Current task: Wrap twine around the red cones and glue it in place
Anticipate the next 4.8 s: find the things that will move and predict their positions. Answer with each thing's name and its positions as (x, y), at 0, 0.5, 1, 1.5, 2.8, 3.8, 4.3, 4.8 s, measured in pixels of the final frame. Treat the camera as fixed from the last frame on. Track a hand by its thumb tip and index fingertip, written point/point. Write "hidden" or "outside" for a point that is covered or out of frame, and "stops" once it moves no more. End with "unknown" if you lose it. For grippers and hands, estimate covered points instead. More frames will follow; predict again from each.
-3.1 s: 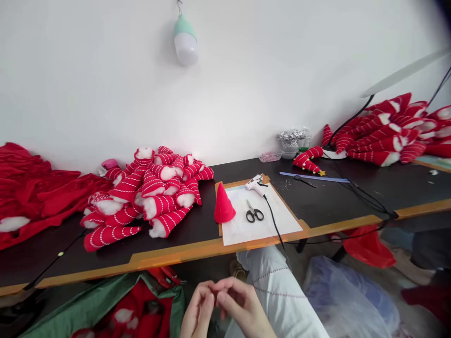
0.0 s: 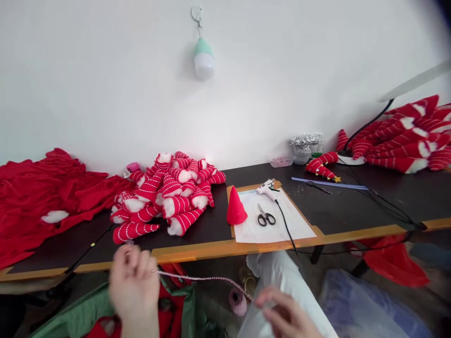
red fabric cone: (235, 208) (235, 208) (235, 208) (249, 204) (242, 205) (243, 204) (243, 204) (242, 201)
red and white twine: (201, 279) (219, 286) (232, 290) (226, 234) (229, 226) (230, 228) stops
left hand: (132, 250)/(128, 256) (214, 238)/(208, 229) (253, 250)/(246, 243) (248, 191)/(244, 185) (239, 185)/(232, 183) (243, 188)/(242, 188) (244, 190)/(241, 191) (231, 183)/(230, 185)
right hand: (261, 308)/(254, 308) (250, 295)/(242, 294) (276, 262)/(274, 271) (269, 267)/(266, 274) (238, 202)/(237, 194) (244, 192)/(242, 187) (262, 178)/(261, 176) (269, 190)/(269, 187)

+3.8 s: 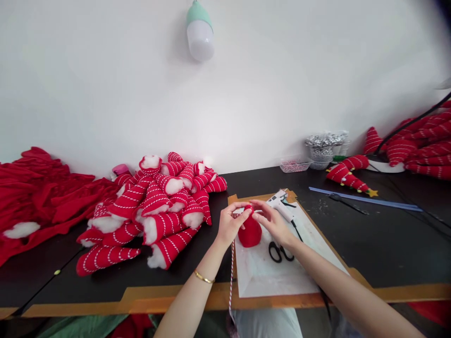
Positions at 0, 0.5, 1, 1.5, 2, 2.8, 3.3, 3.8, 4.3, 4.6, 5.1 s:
red fabric cone: (249, 229) (250, 229) (249, 225) (235, 222) stops
white hot glue gun: (279, 203) (279, 203) (280, 197) (310, 180) (268, 212) (262, 214) stops
left hand: (251, 210)/(249, 207) (252, 211)/(248, 211) (234, 201)/(232, 201) (227, 199)/(225, 198) (233, 201)/(230, 201) (232, 201)/(229, 204) stops
right hand: (253, 215)/(249, 206) (275, 192)/(274, 188) (282, 205)/(283, 200) (297, 184)/(295, 185) (257, 216)/(256, 226) (252, 217)/(252, 223) (251, 217)/(254, 228) (251, 218)/(255, 226) (251, 218)/(258, 230) stops

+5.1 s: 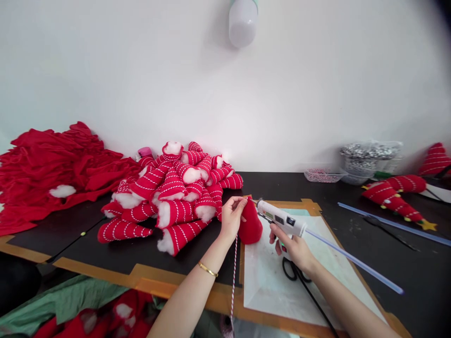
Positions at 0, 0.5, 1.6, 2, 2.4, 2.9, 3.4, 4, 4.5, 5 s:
red fabric cone: (250, 223) (250, 224) (257, 227) (260, 238) (271, 242) (268, 242) (268, 244) (270, 245) (259, 229) (259, 230)
white hot glue gun: (281, 222) (282, 222) (294, 212) (285, 219) (294, 216) (284, 212) (283, 211) (283, 212) (293, 213) (284, 217)
left hand: (247, 198)/(246, 201) (247, 199)/(246, 202) (250, 199)/(248, 206) (259, 208)/(255, 213) (257, 209)/(255, 211) (261, 210)/(259, 211) (260, 207)/(258, 207) (261, 206)/(258, 208) (247, 199)/(246, 198) (249, 200)/(248, 200)
right hand: (269, 223)/(273, 237) (268, 225)/(272, 238) (276, 217)/(277, 217) (266, 228)/(268, 222) (274, 222)/(275, 219) (269, 222)/(269, 213) (268, 225)/(272, 220) (267, 224)/(271, 216) (282, 218)/(274, 225) (274, 224)/(272, 236)

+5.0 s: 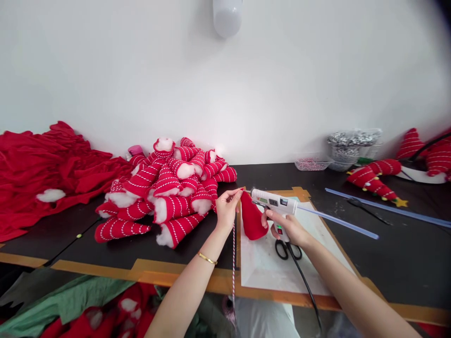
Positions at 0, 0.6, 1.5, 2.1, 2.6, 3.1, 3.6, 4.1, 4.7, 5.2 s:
red fabric cone: (252, 218) (252, 218) (252, 219) (252, 219) (252, 219) (253, 219) (253, 219) outside outside outside
red and white twine: (234, 261) (234, 260) (233, 262) (233, 261) (233, 261) (233, 260) (234, 262) (268, 268) outside outside
white hot glue gun: (274, 204) (274, 204) (273, 204) (273, 204) (273, 204) (288, 194) (307, 196) (317, 210) stops
left hand: (242, 191)/(241, 191) (240, 190)/(234, 194) (241, 191)/(234, 195) (240, 190)/(234, 195) (241, 191)/(234, 195) (241, 191)/(234, 195) (241, 191)/(234, 194) (276, 276)/(262, 250) unknown
right hand: (264, 211)/(263, 222) (265, 211)/(263, 221) (263, 212)/(261, 221) (262, 212)/(261, 221) (263, 211)/(263, 223) (276, 196)/(275, 197) (306, 196)/(315, 188) (257, 317)/(249, 279) unknown

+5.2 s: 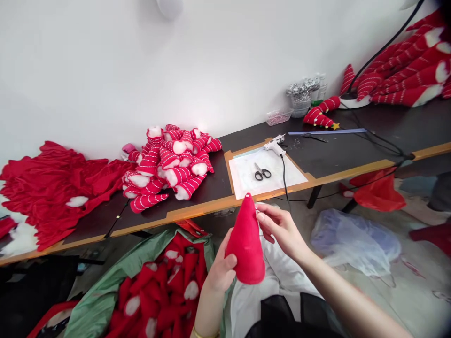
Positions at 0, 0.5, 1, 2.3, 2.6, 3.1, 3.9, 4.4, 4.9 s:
red fabric cone: (247, 244) (251, 221) (242, 232) (241, 223) (241, 236) (244, 236) (241, 216) (249, 211) (246, 215)
red and white twine: (252, 201) (266, 195) (260, 198) (248, 193) (257, 209) (260, 208) (248, 192) (250, 191) (234, 230)
left hand: (233, 257)/(242, 228) (264, 242)/(237, 215) (224, 229)/(247, 231) (237, 234)/(231, 217) (222, 234)/(244, 234) (226, 238)/(243, 231) (246, 232)/(233, 220) (258, 238)/(251, 225) (234, 207)/(245, 208)
right hand: (256, 213)/(247, 211) (256, 207)/(255, 206) (254, 214)/(249, 210) (255, 198)/(253, 202) (255, 206)/(248, 210) (257, 205)/(255, 211) (252, 200)/(254, 211) (247, 206)/(253, 206) (247, 225)/(244, 230)

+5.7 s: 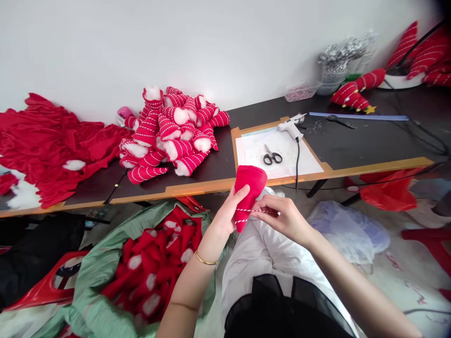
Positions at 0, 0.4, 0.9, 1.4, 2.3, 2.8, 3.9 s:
red fabric cone: (248, 193) (251, 196) (250, 199) (247, 198) (249, 202) (253, 204) (247, 200)
red and white twine: (245, 210) (249, 210) (249, 214) (245, 208) (248, 211) (254, 225) (246, 210)
left hand: (248, 186)/(249, 183) (245, 185)/(250, 189) (252, 186)/(251, 184) (244, 184)/(247, 188) (256, 192)/(244, 187) (259, 194)/(247, 188) (241, 184)/(251, 187)
right hand: (252, 215)/(254, 217) (253, 211)/(258, 213) (250, 214)/(263, 218) (252, 212)/(260, 214) (250, 206)/(252, 207) (248, 205)/(248, 208) (253, 210)/(258, 211)

